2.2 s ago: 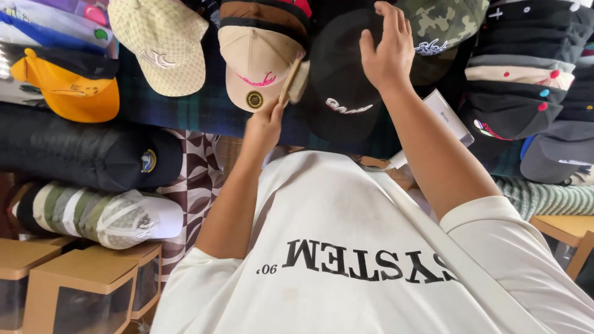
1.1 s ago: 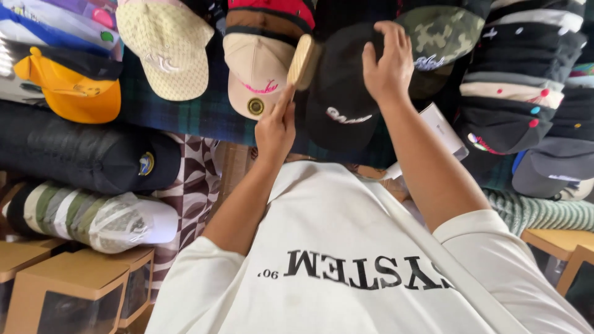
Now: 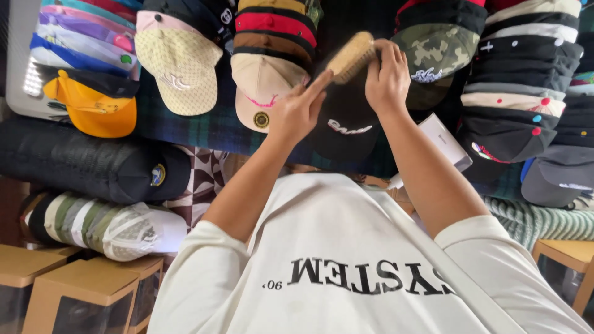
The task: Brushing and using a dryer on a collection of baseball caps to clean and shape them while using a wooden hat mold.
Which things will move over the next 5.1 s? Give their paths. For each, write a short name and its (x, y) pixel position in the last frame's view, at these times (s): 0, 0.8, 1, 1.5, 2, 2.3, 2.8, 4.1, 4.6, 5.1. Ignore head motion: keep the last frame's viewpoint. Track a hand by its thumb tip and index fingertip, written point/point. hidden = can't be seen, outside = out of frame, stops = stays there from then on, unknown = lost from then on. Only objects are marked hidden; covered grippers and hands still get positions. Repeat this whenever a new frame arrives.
wooden bristle brush: (345, 63) (300, 108) (301, 113) (312, 68) (328, 28) (308, 61) (314, 111) (326, 118) (311, 140) (302, 135)
left hand: (314, 85)/(316, 62) (291, 134)/(288, 119) (293, 143)/(288, 124) (304, 104)/(302, 81) (312, 67)/(313, 44) (293, 99)/(291, 78) (296, 141)/(294, 119) (312, 147)/(306, 143) (294, 149)/(292, 141) (283, 143)/(282, 141)
right hand: (376, 55)/(374, 42) (370, 51)/(370, 46) (370, 53)/(371, 46) (371, 53)/(371, 46) (375, 48)/(385, 27) (375, 49)/(383, 30) (373, 51)/(379, 34) (372, 51)/(376, 38) (370, 54)/(373, 45) (368, 56)/(371, 47)

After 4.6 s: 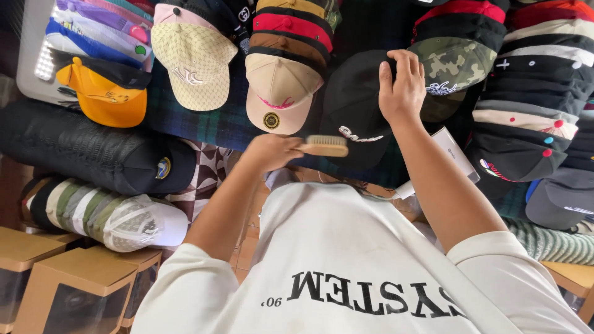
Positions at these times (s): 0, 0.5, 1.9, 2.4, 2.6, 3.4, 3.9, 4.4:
wooden bristle brush: (319, 146) (311, 140) (318, 85) (313, 146) (371, 124) (420, 76) (421, 79) (403, 155)
left hand: (301, 153)/(300, 145) (291, 147)/(290, 144) (315, 104)/(322, 121) (303, 165)/(302, 174) (357, 162)/(355, 147) (359, 72)/(360, 54) (360, 74)/(359, 55) (378, 92)/(384, 74)
right hand: (386, 65)/(390, 56) (384, 67)/(388, 59) (386, 66)/(389, 59) (408, 163)/(404, 155) (375, 167)/(381, 140) (423, 101)/(430, 71) (418, 102)/(434, 78) (412, 159)/(412, 142)

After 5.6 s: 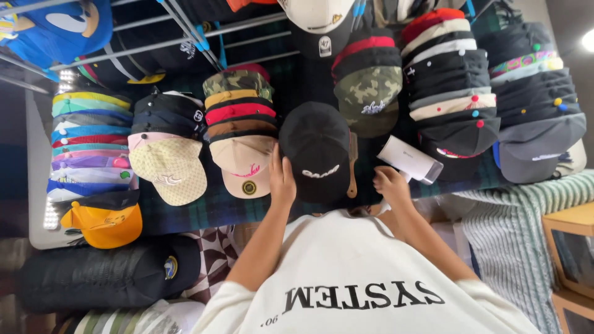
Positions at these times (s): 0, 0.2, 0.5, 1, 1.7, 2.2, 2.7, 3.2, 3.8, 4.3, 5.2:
white handheld steamer dryer: (408, 162) (408, 162) (408, 166) (408, 162) (311, 143) (286, 116) (261, 133) (238, 174) (236, 158) (315, 106) (394, 136)
left hand: (286, 160)/(277, 146) (290, 182)/(281, 172) (302, 174)/(292, 167) (302, 182)/(294, 177) (305, 194)/(293, 183) (303, 198)/(295, 187) (301, 197)/(296, 187) (300, 197)/(297, 189) (300, 198)/(298, 191) (298, 197)/(295, 188) (322, 118)/(320, 104)
right hand: (379, 172)/(377, 170) (408, 191)/(413, 194) (389, 184)/(406, 190) (393, 173)/(395, 173) (341, 157)/(341, 130) (321, 127)/(315, 99) (306, 129)/(290, 108) (280, 152)/(267, 147) (286, 148)/(270, 131) (346, 128)/(346, 101) (377, 163)/(384, 158)

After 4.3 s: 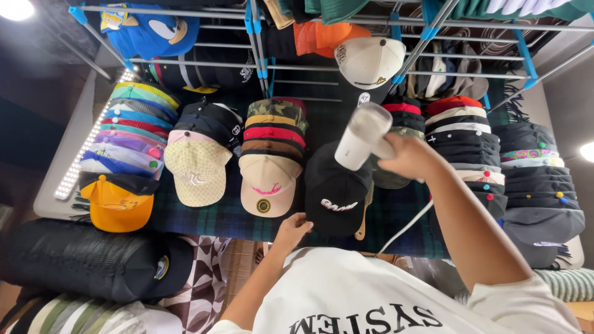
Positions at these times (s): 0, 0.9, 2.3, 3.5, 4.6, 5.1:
white handheld steamer dryer: (364, 137) (401, 184) (402, 187) (396, 176) (356, 134) (409, 170)
left hand: (311, 224)/(309, 216) (352, 157)/(353, 145) (347, 156)/(351, 146) (347, 157)/(350, 147) (340, 154)/(329, 132) (353, 159)/(352, 146)
right hand: (377, 167)/(380, 145) (396, 208)/(401, 206) (394, 214)/(402, 211) (390, 202)/(400, 202) (369, 163)/(370, 140) (402, 197)/(403, 193)

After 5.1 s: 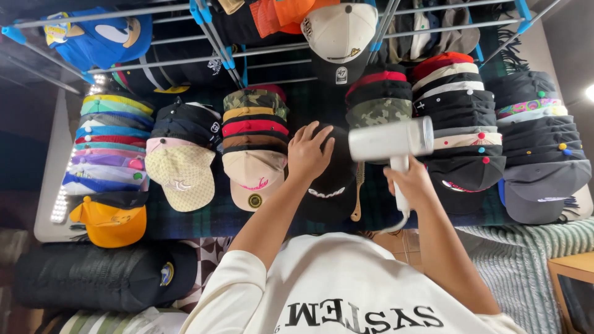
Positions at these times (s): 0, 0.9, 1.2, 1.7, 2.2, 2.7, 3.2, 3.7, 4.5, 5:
white handheld steamer dryer: (392, 144) (403, 185) (395, 193) (393, 198) (347, 224) (297, 238) (376, 219) (412, 183) (406, 188) (406, 188)
left hand: (333, 141)/(330, 128) (331, 141)/(328, 125) (330, 141)/(327, 125) (330, 141)/(326, 125) (331, 142)/(327, 126) (333, 144)/(329, 126) (332, 144)/(328, 127) (328, 145)/(325, 130) (298, 164)/(289, 155) (298, 191)/(293, 193)
right hand: (387, 174)/(389, 169) (380, 209)/(381, 206) (376, 217)/(379, 214) (379, 222)/(383, 225) (354, 251)/(356, 232) (308, 249)/(312, 233) (375, 246)/(375, 233) (398, 197)/(393, 194) (406, 200)/(406, 199) (355, 175)/(362, 161)

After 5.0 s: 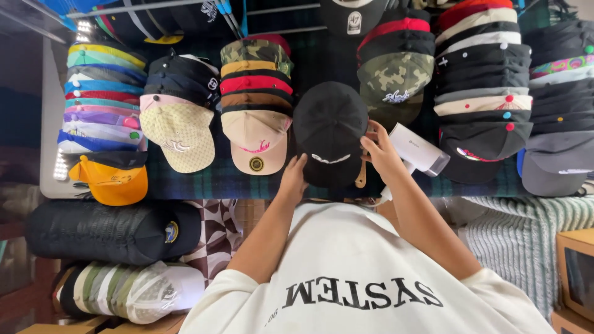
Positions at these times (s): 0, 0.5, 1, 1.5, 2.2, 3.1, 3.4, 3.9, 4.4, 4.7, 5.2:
black cap with GANG lettering: (329, 133) (331, 134) (331, 132) (330, 134) (329, 129) (345, 132) (343, 141) (331, 154) (334, 157) (334, 150) (334, 152)
left hand: (299, 153)/(294, 155) (299, 151)/(306, 155) (300, 156)/(311, 161) (287, 150)/(285, 143) (294, 127)/(286, 118) (297, 132)/(291, 114) (290, 128)/(299, 125) (267, 123)/(295, 129) (289, 140)/(294, 155) (292, 129)/(298, 140) (290, 130)/(295, 124)
right hand: (361, 137)/(370, 122) (363, 150)/(357, 152) (362, 150)/(357, 152) (381, 140)/(376, 135) (362, 119)/(371, 106) (417, 103)/(401, 101) (405, 106)/(387, 111) (390, 133)/(386, 130) (372, 129)/(374, 127) (371, 121)/(370, 119) (370, 119)/(371, 107)

